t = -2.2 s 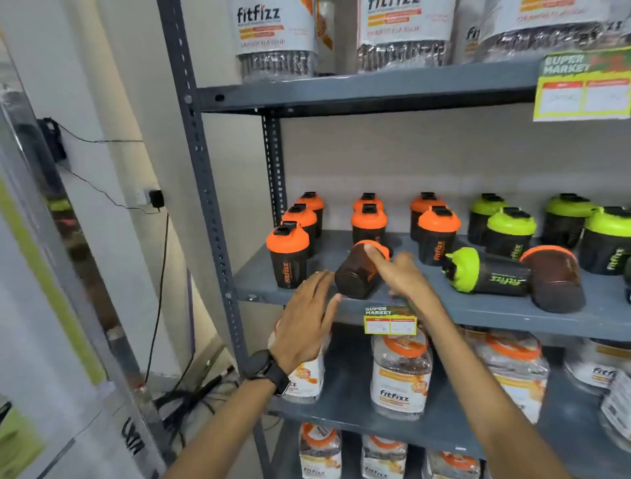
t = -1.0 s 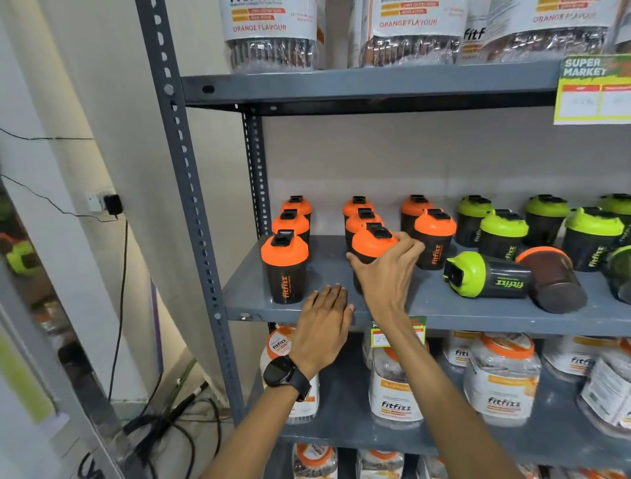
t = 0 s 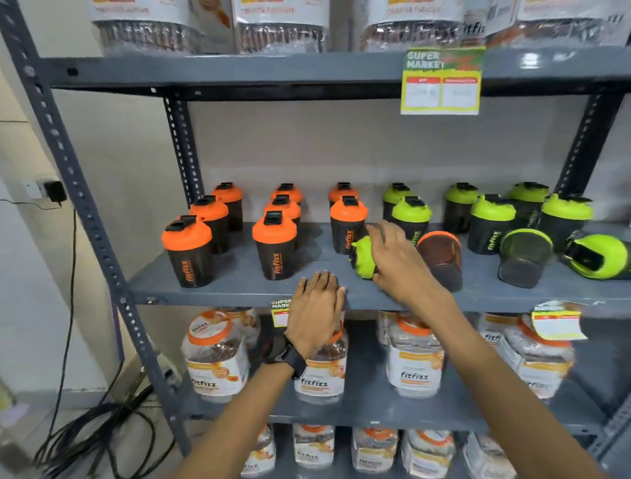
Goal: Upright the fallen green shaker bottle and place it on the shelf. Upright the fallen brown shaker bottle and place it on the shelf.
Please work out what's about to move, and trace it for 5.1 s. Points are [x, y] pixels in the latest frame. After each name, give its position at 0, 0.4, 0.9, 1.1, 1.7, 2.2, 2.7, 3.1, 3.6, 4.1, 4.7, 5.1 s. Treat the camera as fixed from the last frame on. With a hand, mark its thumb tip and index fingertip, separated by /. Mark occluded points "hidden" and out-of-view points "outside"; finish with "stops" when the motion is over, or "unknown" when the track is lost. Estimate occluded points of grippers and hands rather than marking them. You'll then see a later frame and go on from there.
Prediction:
dark shaker bottle with green lid: [383, 259] [381, 256] [397, 244] stops
brown shaker bottle with orange lid: [441, 260] [441, 260] [441, 260] [441, 260] [439, 262] [454, 268] [359, 250] [348, 244] stops
dark shaker bottle with green lid: [524, 258] [524, 258] [524, 258] [524, 258] [524, 258] [524, 258] [524, 258] [524, 258] [524, 258] [505, 258] [511, 262] [525, 241]
left hand: [341, 288]/[335, 284] [342, 286]/[334, 275] [343, 285]/[336, 272] [343, 285]/[335, 271] [344, 285]/[336, 270] [345, 286]/[336, 270] [321, 289]/[314, 271] [322, 290]/[314, 274] [381, 312]/[368, 295] [490, 285]/[475, 282] [486, 283]/[467, 269] [485, 283]/[467, 272]
right hand: [383, 269]/[372, 223] [382, 268]/[363, 229] [381, 244]/[411, 211] [382, 245]/[416, 216] [434, 232]/[448, 247] [448, 253]/[466, 257] [339, 255]/[383, 227] [324, 254]/[370, 229] [440, 303]/[450, 292] [553, 243]/[569, 249] [541, 240]/[536, 256] [527, 242]/[567, 217]

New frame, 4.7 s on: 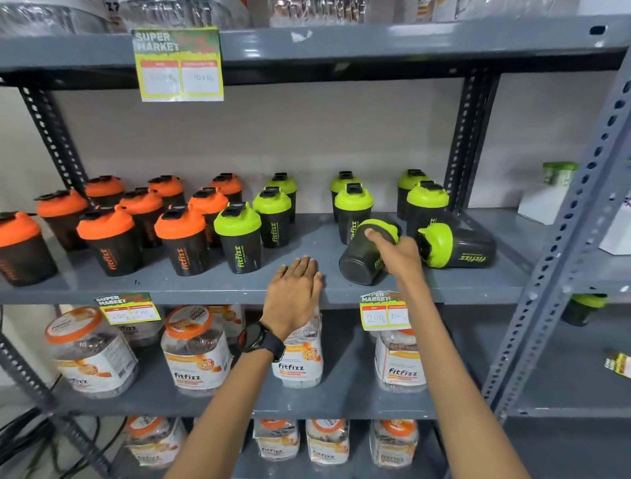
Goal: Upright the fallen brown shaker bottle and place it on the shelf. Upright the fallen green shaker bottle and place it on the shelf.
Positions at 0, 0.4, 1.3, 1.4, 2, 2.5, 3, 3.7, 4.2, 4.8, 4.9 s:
dark shaker bottle with green lid: [368, 252] [365, 230] [359, 236] [359, 236] [359, 236] [359, 236] [359, 234] [364, 234] stops
dark shaker bottle with green lid: [456, 247] [456, 247] [457, 246] [456, 246] [437, 231] [442, 235] [444, 233] stops
left hand: [317, 274]/[312, 260] [316, 275]/[311, 263] [334, 272]/[329, 270] [338, 272]/[332, 265] [337, 273]/[330, 258] [337, 272]/[328, 257] [394, 242]/[331, 242] [390, 250]/[348, 239] stops
right hand: [365, 229]/[375, 245] [343, 233]/[382, 205] [441, 260]/[439, 209] [445, 263]/[437, 212] [428, 239]/[454, 196] [439, 243]/[481, 216] [423, 245]/[480, 235] [431, 256]/[464, 245] stops

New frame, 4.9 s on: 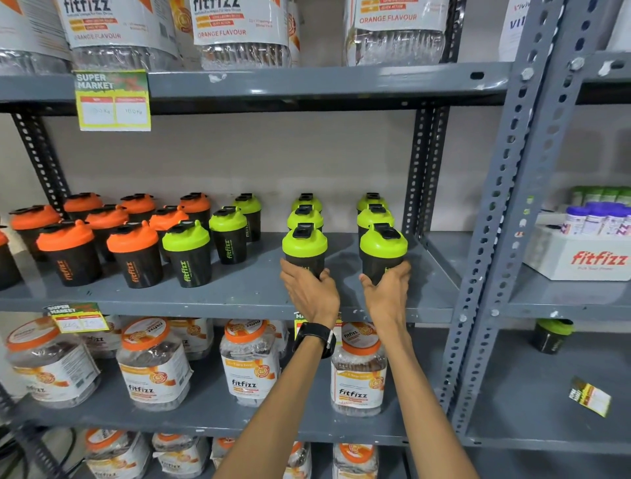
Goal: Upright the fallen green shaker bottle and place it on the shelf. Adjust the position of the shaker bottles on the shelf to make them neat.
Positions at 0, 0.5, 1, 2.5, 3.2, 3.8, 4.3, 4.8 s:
dark shaker bottle with green lid: [187, 254] [187, 254] [187, 254] [203, 258] stops
left hand: [326, 271]/[285, 260] [326, 293]/[265, 272] [164, 292]/[121, 278] [151, 277]/[127, 260] [152, 285]/[102, 263] outside [23, 262]/[2, 244] outside
right hand: [362, 276]/[398, 262] [383, 288]/[413, 276] [227, 293]/[240, 275] [179, 276]/[214, 263] [177, 289]/[219, 267] [35, 274]/[61, 253] [43, 260]/[83, 241] [40, 266]/[82, 251]

